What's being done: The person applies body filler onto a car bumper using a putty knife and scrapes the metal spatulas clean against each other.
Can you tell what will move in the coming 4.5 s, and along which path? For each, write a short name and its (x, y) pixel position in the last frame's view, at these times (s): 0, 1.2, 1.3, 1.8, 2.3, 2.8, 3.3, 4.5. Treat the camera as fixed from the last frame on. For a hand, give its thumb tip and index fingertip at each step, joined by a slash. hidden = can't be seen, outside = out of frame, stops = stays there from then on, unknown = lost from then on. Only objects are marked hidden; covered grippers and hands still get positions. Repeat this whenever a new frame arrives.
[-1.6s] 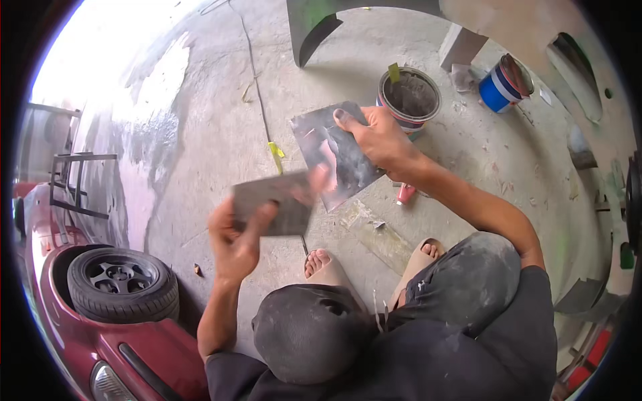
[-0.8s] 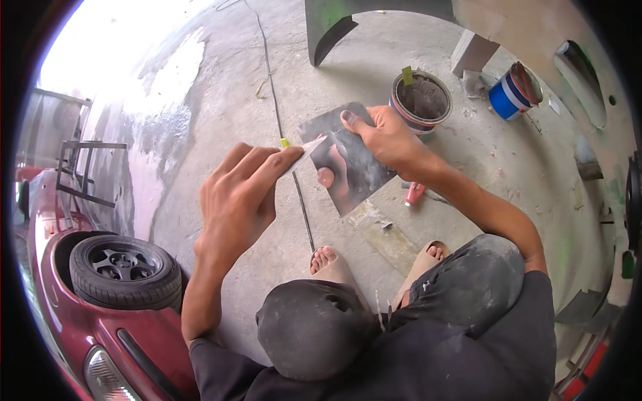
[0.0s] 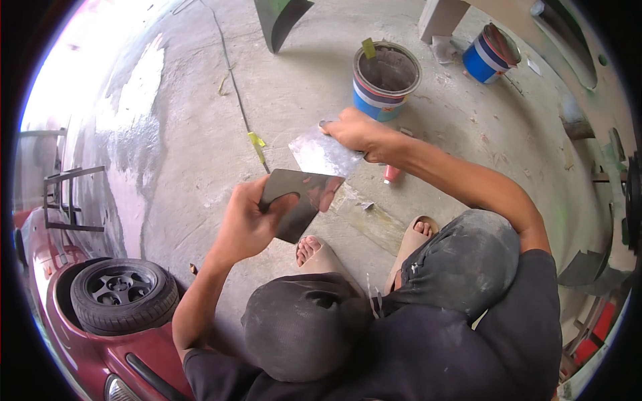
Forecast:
dark metal filler spreader: (301, 202) (257, 55) (259, 52) (278, 43) (281, 40) (274, 30) (279, 24) (269, 38)
smudged gray metal spatula plate: (326, 152) (428, 127) (422, 132) (418, 120) (418, 122) (417, 123) stops
left hand: (292, 204)/(295, 191) (249, 51)/(254, 49) (254, 50)/(258, 47) (270, 41)/(273, 41) (277, 37)/(279, 37) (276, 27)/(280, 29) (283, 23)/(284, 24) (265, 32)/(270, 35)
right hand: (319, 128)/(326, 139) (428, 98)/(437, 119) (426, 103)/(430, 123) (421, 90)/(416, 109) unknown

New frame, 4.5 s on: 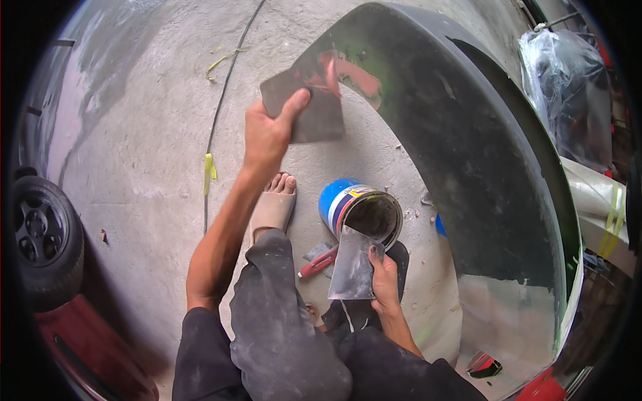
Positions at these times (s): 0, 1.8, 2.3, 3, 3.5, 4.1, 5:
dark metal filler spreader: (305, 102) (358, 96) (302, 81) (327, 77) (353, 97) (310, 59) (335, 68)
left hand: (307, 95)/(310, 93) (354, 105)/(364, 94) (304, 78)/(305, 77) (329, 84)/(331, 81) (352, 108)/(357, 102) (309, 65)/(314, 52) (319, 73)/(336, 53)

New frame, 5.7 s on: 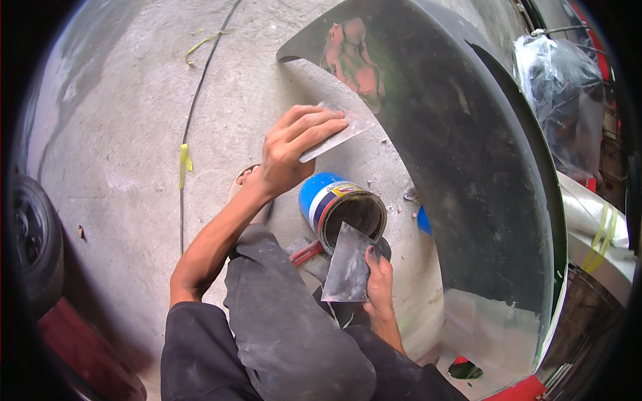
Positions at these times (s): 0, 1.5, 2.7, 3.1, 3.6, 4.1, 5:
dark metal filler spreader: (334, 130) (328, 78) (297, 70) (316, 70) (330, 72) (357, 98) (310, 81)
left hand: (316, 133)/(342, 121) (320, 83)/(337, 63) (297, 65)/(295, 73) (317, 71)/(321, 69) (331, 75)/(337, 73) (356, 116)/(362, 107) (295, 78)/(307, 68)

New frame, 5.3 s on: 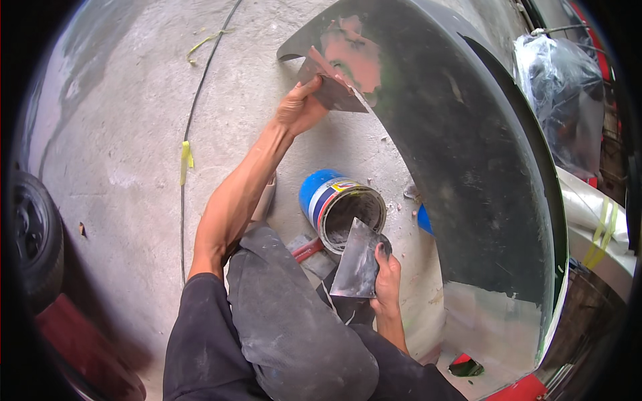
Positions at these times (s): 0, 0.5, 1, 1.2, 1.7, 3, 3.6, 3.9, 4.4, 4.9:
dark metal filler spreader: (329, 84) (294, 75) (284, 69) (293, 91) (269, 95) (243, 204) (261, 178) (282, 194) (264, 142) (300, 71)
smudged gray metal spatula plate: (358, 262) (354, 255) (355, 255) (355, 255) (348, 236) (291, 173) (303, 179) (307, 177) (329, 184) (354, 225)
left hand: (315, 78)/(330, 66) (279, 68)/(292, 58) (285, 67)/(288, 63) (289, 74)/(289, 76) (251, 89)/(259, 80) (236, 204)/(253, 192) (230, 196)/(257, 169) (257, 208)/(287, 192) (254, 127)/(268, 116) (295, 63)/(298, 61)
right hand: (381, 244)/(368, 243) (377, 237)/(361, 238) (376, 240)/(365, 239) (380, 239)/(363, 238) (374, 216)/(357, 215) (321, 135)/(297, 152) (326, 143)/(321, 171) (326, 146)/(320, 171) (348, 164)/(339, 176) (375, 209)/(363, 209)

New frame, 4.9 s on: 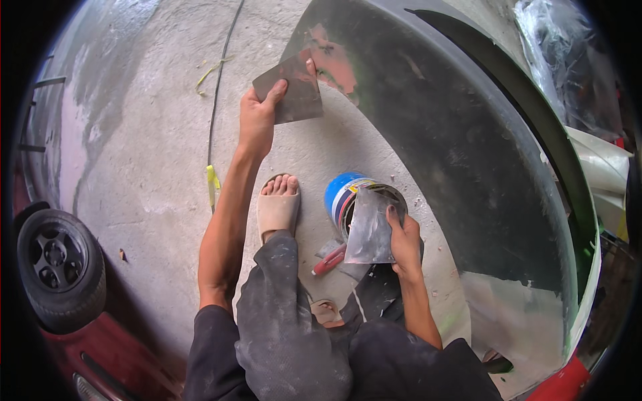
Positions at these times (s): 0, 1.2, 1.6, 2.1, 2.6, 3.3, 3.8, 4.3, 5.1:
dark metal filler spreader: (290, 89) (308, 82) (313, 84) (325, 87) (348, 108) (283, 84) (291, 84) (299, 91) (289, 75)
smudged gray metal spatula plate: (373, 227) (374, 243) stops
left hand: (282, 83)/(287, 80) (316, 89)/(319, 85) (323, 95)/(328, 89) (333, 105)/(339, 74) (355, 124)/(359, 85) (286, 76)/(289, 76) (292, 79)/(295, 78) (298, 92)/(300, 82) (287, 69)/(291, 67)
right hand: (391, 208)/(381, 209) (388, 226)/(388, 219) (388, 226)/(387, 219) (388, 227)/(388, 219) (389, 225)/(379, 227) (393, 224)/(380, 232) (391, 226)/(382, 228) (393, 225)/(379, 230) (393, 227)/(390, 221)

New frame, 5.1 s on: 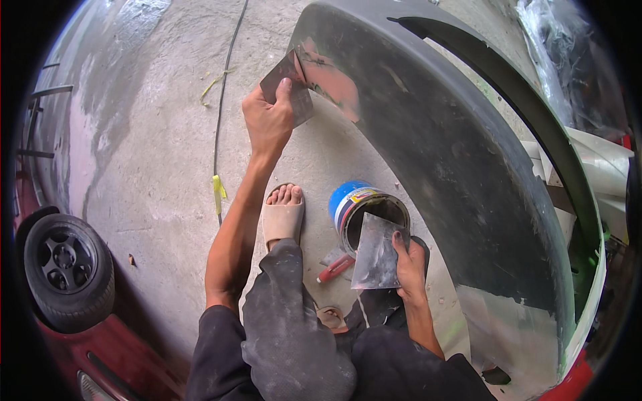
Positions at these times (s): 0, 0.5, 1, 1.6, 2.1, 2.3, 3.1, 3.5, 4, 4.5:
dark metal filler spreader: (288, 88) (296, 84) (306, 85) (351, 129) (248, 181) (255, 203) (271, 217) (277, 207) (301, 220) (286, 114)
smudged gray metal spatula plate: (379, 252) (377, 254) (376, 254) (376, 253) (342, 192) (320, 176) (310, 185) (320, 191) (327, 186) (369, 209)
left hand: (285, 82)/(290, 79) (297, 83)/(302, 79) (313, 93)/(317, 89) (344, 146)/(359, 113) (224, 188)/(234, 170) (248, 221)/(239, 189) (263, 222)/(272, 208) (250, 223)/(277, 199) (291, 228)/(306, 215) (270, 105)/(276, 99)
right hand: (395, 235)/(394, 229) (393, 233)/(382, 240) (393, 233)/(381, 244) (393, 232)/(381, 241) (372, 169)/(358, 189) (352, 153)/(336, 170) (338, 145)/(318, 161) (334, 159)/(338, 185) (338, 160)/(339, 178) (383, 190)/(383, 191)

